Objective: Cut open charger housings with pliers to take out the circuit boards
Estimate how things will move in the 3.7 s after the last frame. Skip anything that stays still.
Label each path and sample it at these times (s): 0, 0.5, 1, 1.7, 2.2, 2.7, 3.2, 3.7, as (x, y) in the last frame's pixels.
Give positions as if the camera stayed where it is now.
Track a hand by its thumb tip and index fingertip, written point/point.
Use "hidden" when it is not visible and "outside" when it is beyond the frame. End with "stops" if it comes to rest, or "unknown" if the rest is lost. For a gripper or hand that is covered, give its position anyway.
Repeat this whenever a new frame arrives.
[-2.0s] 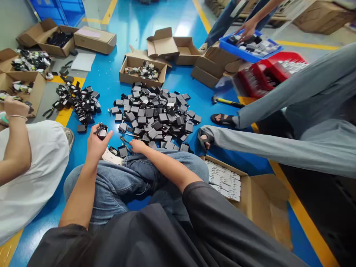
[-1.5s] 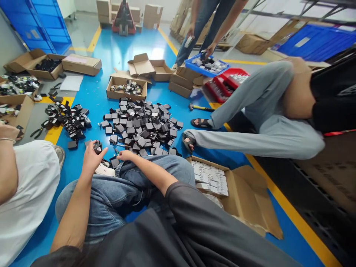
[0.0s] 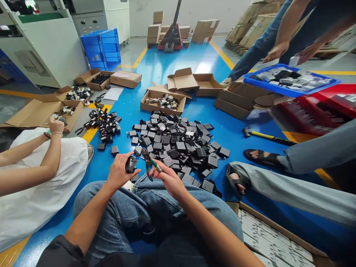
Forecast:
black charger housing: (131, 164) (141, 180) (139, 182) (140, 186) (140, 188) (134, 179) (132, 171) (133, 172)
left hand: (139, 169)/(133, 153) (149, 187)/(148, 176) (143, 182)/(147, 174) (147, 196)/(150, 182) (147, 194)/(150, 185) (142, 180)/(143, 172) (141, 176)/(135, 163) (140, 177)/(135, 163)
right hand: (156, 175)/(156, 177) (158, 174)/(156, 174) (154, 176)/(153, 172) (152, 178)/(151, 172) (156, 184)/(153, 179) (155, 174)/(154, 166) (154, 178)/(150, 167) (154, 176)/(149, 167)

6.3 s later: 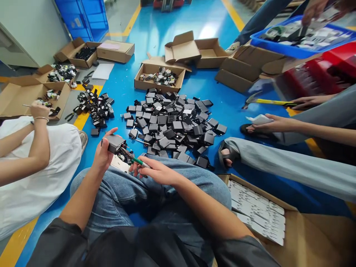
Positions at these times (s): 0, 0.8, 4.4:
green-handled cutting pliers: (133, 159) (133, 160) (238, 189)
black charger housing: (115, 143) (117, 145) (79, 202)
left hand: (103, 137)/(116, 129) (110, 138)/(119, 130) (95, 211)/(90, 177)
right hand: (138, 170)/(135, 170) (139, 172)/(134, 171) (247, 207)/(228, 197)

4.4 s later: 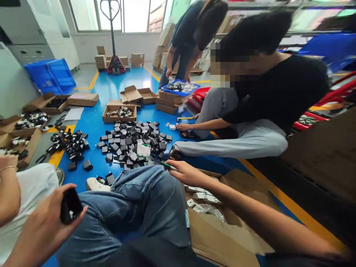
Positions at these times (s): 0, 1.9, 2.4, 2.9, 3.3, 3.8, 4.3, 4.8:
green-handled cutting pliers: (165, 165) (127, 181) (129, 172) (128, 175) (127, 177) (125, 175) stops
black charger housing: (71, 205) (73, 173) (43, 144) (63, 159) (70, 169) (90, 172) (95, 174) (110, 182)
left hand: (84, 210)/(77, 186) (84, 171)/(87, 171) (37, 135)/(48, 140) (64, 148)/(67, 150) (82, 172)/(71, 157) (102, 179)/(88, 163) (110, 181)/(93, 170) (118, 187)/(112, 174)
right hand: (170, 172)/(164, 172) (126, 185)/(121, 180) (127, 179)/(125, 179) unknown

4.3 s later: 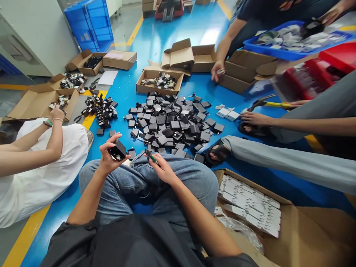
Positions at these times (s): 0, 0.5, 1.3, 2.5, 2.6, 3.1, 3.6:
black charger housing: (117, 151) (132, 158) (130, 162) (130, 155) (131, 157) (131, 161) (131, 163)
left hand: (131, 161)/(115, 146) (139, 166)/(135, 151) (135, 169)/(133, 159) (136, 161)/(131, 148) (136, 164)/(131, 149) (136, 171)/(134, 152) (137, 172)/(135, 154)
right hand: (150, 160)/(144, 157) (150, 160)/(145, 157) (148, 162)/(145, 161) (147, 164)/(146, 160) (146, 165)/(147, 162) (146, 167)/(146, 165) (145, 169)/(145, 168)

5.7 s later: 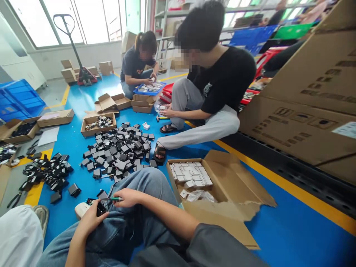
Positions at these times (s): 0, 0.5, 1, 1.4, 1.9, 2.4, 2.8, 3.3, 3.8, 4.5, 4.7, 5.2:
green-handled cutting pliers: (112, 199) (113, 207) (113, 211) (114, 212) (114, 215) (114, 215) (114, 216) (113, 216) (118, 204) (116, 197) stops
black charger housing: (101, 209) (102, 213) (102, 216) (101, 215) (101, 216) (101, 216) (100, 216) (101, 216) (85, 204) (100, 207) (101, 206) (105, 205)
left hand: (108, 211)/(102, 201) (107, 218)/(107, 202) (107, 220)/(105, 206) (105, 218)/(102, 206) (104, 220)/(101, 205) (103, 221)/(101, 205) (105, 220)/(102, 205) (104, 222)/(102, 205) (92, 199)/(79, 195) (99, 213)/(100, 203) (101, 212)/(101, 203) (104, 211)/(104, 202)
right hand: (116, 207)/(114, 204) (118, 213)/(115, 209) (118, 215)/(115, 210) (118, 215)/(115, 210) (119, 217)/(116, 212) (120, 217)/(117, 213) (120, 216)/(116, 214) (120, 216)/(116, 214) (114, 212)/(115, 209) (114, 203)/(114, 203) stops

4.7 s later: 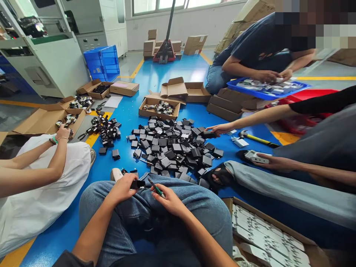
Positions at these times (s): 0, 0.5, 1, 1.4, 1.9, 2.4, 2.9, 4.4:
green-handled cutting pliers: (156, 188) (157, 188) (156, 188) (159, 171) (157, 161) (183, 188) (189, 184) (159, 175)
black charger housing: (138, 184) (142, 186) (142, 187) (143, 181) (148, 175) hidden hidden hidden
black charger housing: (210, 133) (210, 133) (210, 133) (210, 133) (210, 133) (210, 133) (222, 167) (137, 171)
left hand: (136, 189)/(138, 181) (139, 190)/(142, 183) (139, 192)/(142, 184) (141, 176)/(144, 171) (154, 167)/(150, 166) (249, 185)/(279, 166) (232, 181)/(234, 159) (139, 176)/(136, 161)
right hand: (153, 192)/(151, 192) (154, 193)/(151, 191) (152, 192)/(150, 191) (155, 180)/(153, 167) (155, 172)/(154, 158) (177, 173)/(174, 168) (185, 189)/(181, 178) (158, 179)/(153, 174)

